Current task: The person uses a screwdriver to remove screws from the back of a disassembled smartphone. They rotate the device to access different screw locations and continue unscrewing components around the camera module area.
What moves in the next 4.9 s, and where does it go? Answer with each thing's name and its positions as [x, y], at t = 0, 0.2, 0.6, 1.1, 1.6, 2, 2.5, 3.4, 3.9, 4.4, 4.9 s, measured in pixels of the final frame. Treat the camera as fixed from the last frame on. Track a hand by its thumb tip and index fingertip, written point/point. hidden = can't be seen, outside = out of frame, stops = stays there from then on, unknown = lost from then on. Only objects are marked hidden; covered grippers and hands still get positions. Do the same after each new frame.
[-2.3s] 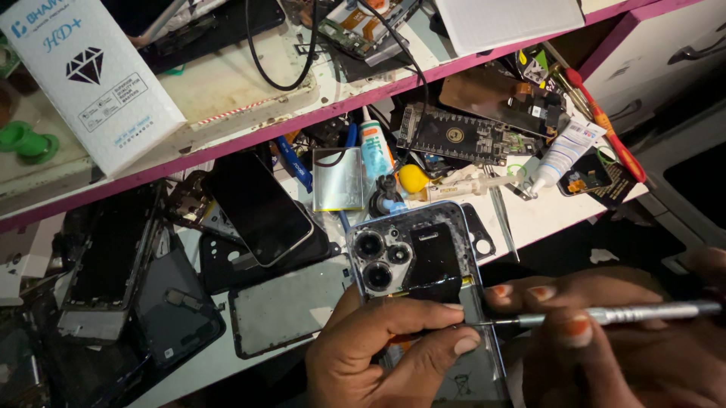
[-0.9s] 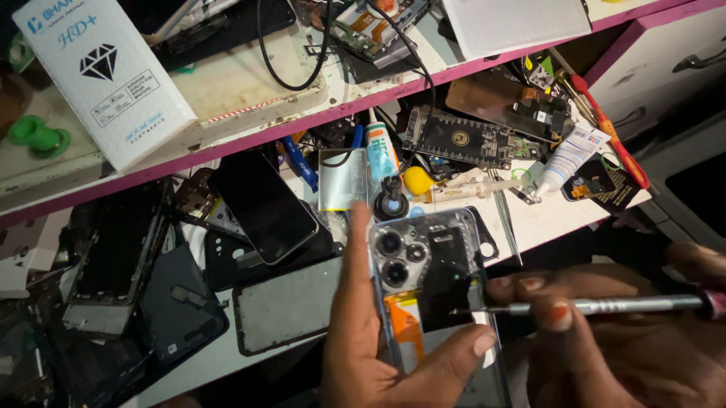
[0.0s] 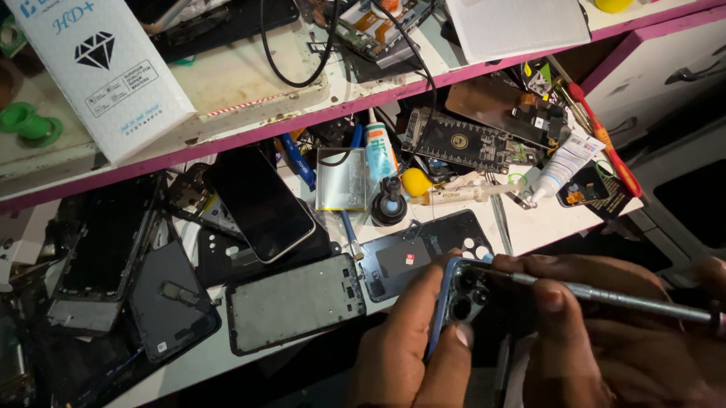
blue smartphone with exposed battery and cameras: [474, 334] [472, 336] [470, 335] [474, 336] [474, 334] [472, 334] [474, 335] [465, 358] [466, 356] [453, 353] [447, 355]
silver precision screwdriver with pink cap: [601, 296] [599, 299] [590, 297] [596, 275] [588, 272] [585, 269] [586, 269] [566, 288] [567, 285] [541, 296] [526, 293]
left hand: [454, 334]/[455, 255] [450, 328]/[453, 252] [452, 324]/[450, 258] [449, 344]/[456, 256] [442, 334]/[449, 259] [438, 335]/[451, 257] [441, 337]/[451, 258] [421, 298]/[433, 312] [424, 308]/[425, 288] [456, 337]/[441, 288] [447, 340]/[427, 290]
right hand: [550, 277]/[543, 272] [540, 277]/[542, 265] [530, 284]/[540, 266] [551, 279]/[558, 256] [546, 271]/[559, 251] [548, 265]/[566, 243] [546, 258]/[543, 252] [530, 301]/[478, 275] [528, 297]/[487, 277] [548, 291]/[539, 260] [504, 297]/[538, 265]

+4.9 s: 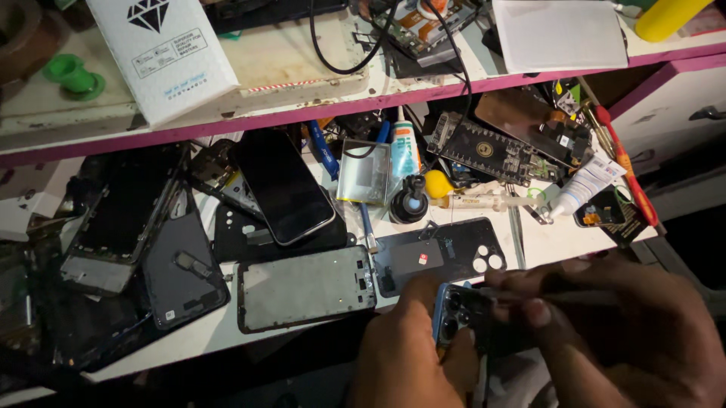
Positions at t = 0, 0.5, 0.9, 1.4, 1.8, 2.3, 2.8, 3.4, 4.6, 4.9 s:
blue smartphone with exposed battery and cameras: [463, 351] [462, 356] [457, 354] [453, 353] [429, 335] [366, 296] [370, 291] [429, 309] [415, 301] [415, 300]
silver precision screwdriver with pink cap: [556, 296] [543, 290] [533, 282] [520, 281] [566, 260] [506, 250] [514, 246] [554, 276] [546, 284] [551, 282]
left hand: [465, 337]/[447, 287] [462, 345]/[443, 302] [459, 341]/[438, 291] [451, 340]/[431, 291] [416, 285]/[402, 253] [312, 255]/[324, 235] [355, 273]/[332, 226] [448, 298]/[442, 261] [444, 301]/[443, 283] [448, 300]/[448, 289]
right hand: [533, 298]/[571, 270] [521, 287]/[564, 264] [513, 287]/[559, 255] [502, 288]/[550, 252] [552, 254]/[598, 227] [510, 258]/[524, 232] [514, 251]/[534, 223] [579, 275]/[617, 231] [551, 267]/[603, 240] [533, 277]/[624, 227]

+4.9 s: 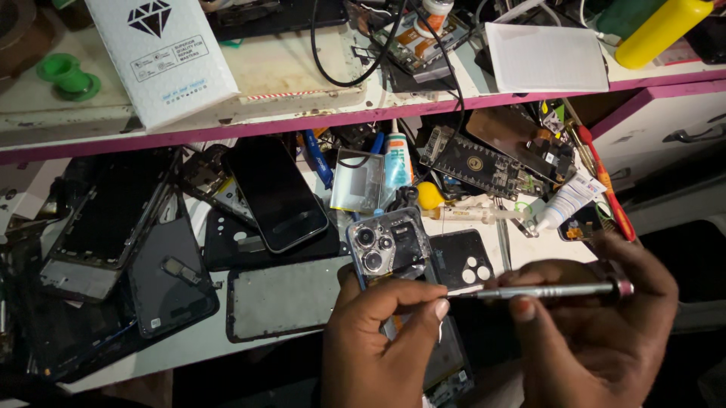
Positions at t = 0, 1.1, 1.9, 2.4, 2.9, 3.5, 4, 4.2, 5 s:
blue smartphone with exposed battery and cameras: [411, 308] [413, 313] [413, 312] [412, 313] [422, 314] [447, 334] [447, 335] [448, 335] [440, 334]
silver precision screwdriver with pink cap: [540, 291] [547, 291] [550, 297] [554, 297] [542, 292] [541, 288] [586, 286] [589, 283] [565, 275]
left hand: [442, 309]/[442, 298] [441, 318]/[438, 301] [444, 315]/[443, 304] [443, 316]/[444, 305] [457, 319]/[444, 266] [441, 330]/[427, 255] [436, 323]/[416, 258] [434, 326]/[419, 258] [429, 321]/[412, 255]
right hand: [524, 287]/[607, 241] [519, 289]/[628, 247] [525, 287]/[641, 256] [531, 282]/[643, 253] [515, 296]/[621, 244] [510, 287]/[614, 249] [544, 276]/[666, 257] [553, 274]/[672, 262] [536, 269]/[623, 249]

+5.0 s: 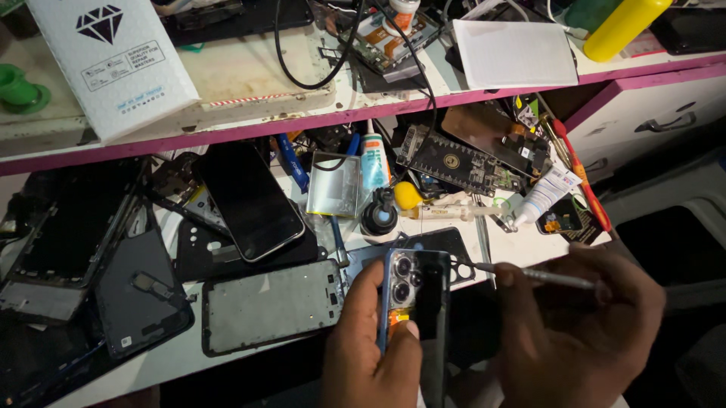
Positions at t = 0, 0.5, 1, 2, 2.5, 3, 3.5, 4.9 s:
blue smartphone with exposed battery and cameras: [415, 338] [408, 338] [403, 341] [362, 313] [342, 291] [331, 279] [384, 297] [369, 293]
silver precision screwdriver with pink cap: [533, 274] [519, 269] [507, 267] [514, 256] [475, 255] [489, 257] [504, 280] [493, 287]
left hand: [405, 326]/[386, 259] [396, 327]/[384, 261] [390, 329]/[375, 261] [343, 292]/[307, 244] [339, 310]/[304, 231] [350, 316]/[255, 233] [420, 314]/[408, 277] [410, 308]/[402, 289]
right hand: [506, 269]/[587, 247] [510, 260]/[545, 253] [500, 265]/[531, 253] [504, 258]/[535, 238] [478, 261]/[492, 247] [493, 261]/[511, 245] [528, 280]/[545, 247] [501, 288]/[537, 251]

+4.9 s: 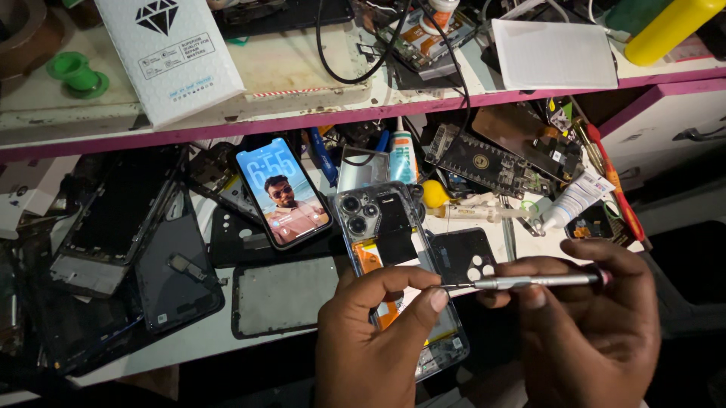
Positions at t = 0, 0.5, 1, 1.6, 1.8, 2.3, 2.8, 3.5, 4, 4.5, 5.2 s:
blue smartphone with exposed battery and cameras: [400, 282] [408, 283] [366, 261] [364, 261] [360, 259] [359, 261] [355, 263] [351, 265] [386, 261] [403, 264] [404, 267]
silver precision screwdriver with pink cap: [526, 282] [516, 282] [511, 319] [486, 322] [467, 331] [466, 330] [459, 328] [455, 324] [544, 292] [549, 289] [566, 302]
left hand: [441, 299]/[433, 280] [448, 301]/[439, 286] [392, 264]/[401, 259] [388, 267]/[402, 267] [388, 265]/[398, 266] [386, 270]/[396, 271] [392, 274]/[397, 268] [386, 275]/[389, 267] [429, 290]/[424, 278] [452, 305]/[449, 287] [424, 294]/[429, 250]
right hand: [535, 284]/[574, 249] [531, 286]/[569, 240] [501, 321]/[564, 270] [469, 324]/[527, 278] [445, 345]/[491, 281] [443, 326]/[483, 296] [439, 328]/[476, 297] [437, 334]/[469, 290] [536, 287]/[591, 249] [555, 279]/[602, 248] [536, 303]/[638, 252]

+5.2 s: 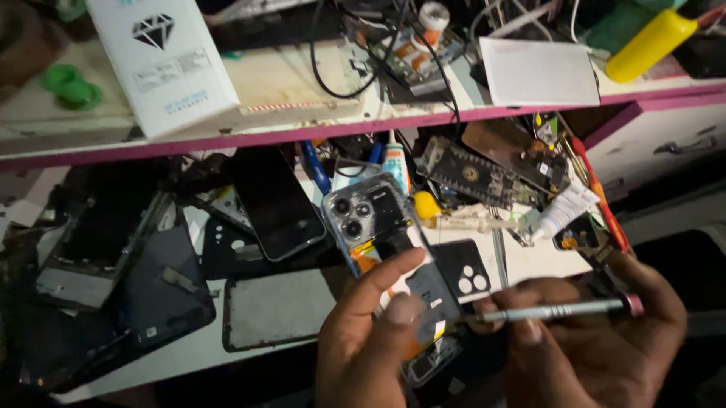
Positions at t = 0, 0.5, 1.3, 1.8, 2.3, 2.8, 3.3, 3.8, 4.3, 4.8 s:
blue smartphone with exposed battery and cameras: [394, 278] [363, 266] [345, 263] [343, 263] [334, 265] [322, 270] [310, 281] [318, 284] [324, 285] [347, 291]
silver precision screwdriver with pink cap: [549, 311] [515, 337] [466, 335] [469, 326] [459, 325] [459, 322] [486, 279] [493, 277] [491, 272] [500, 281]
left hand: [413, 304]/[418, 261] [337, 283]/[373, 244] [342, 292]/[356, 238] [350, 298]/[343, 238] [354, 304]/[336, 238] [328, 301]/[320, 244] [293, 292]/[311, 247] [322, 288]/[332, 260] [329, 286]/[337, 263] [394, 305]/[379, 270]
right hand: [520, 312]/[615, 263] [496, 327]/[583, 284] [460, 336]/[491, 310] [449, 326]/[483, 295] [445, 328]/[481, 298] [454, 324]/[485, 291] [485, 279]/[497, 271] [499, 279]/[511, 269] [494, 276]/[504, 268] [520, 284]/[532, 268]

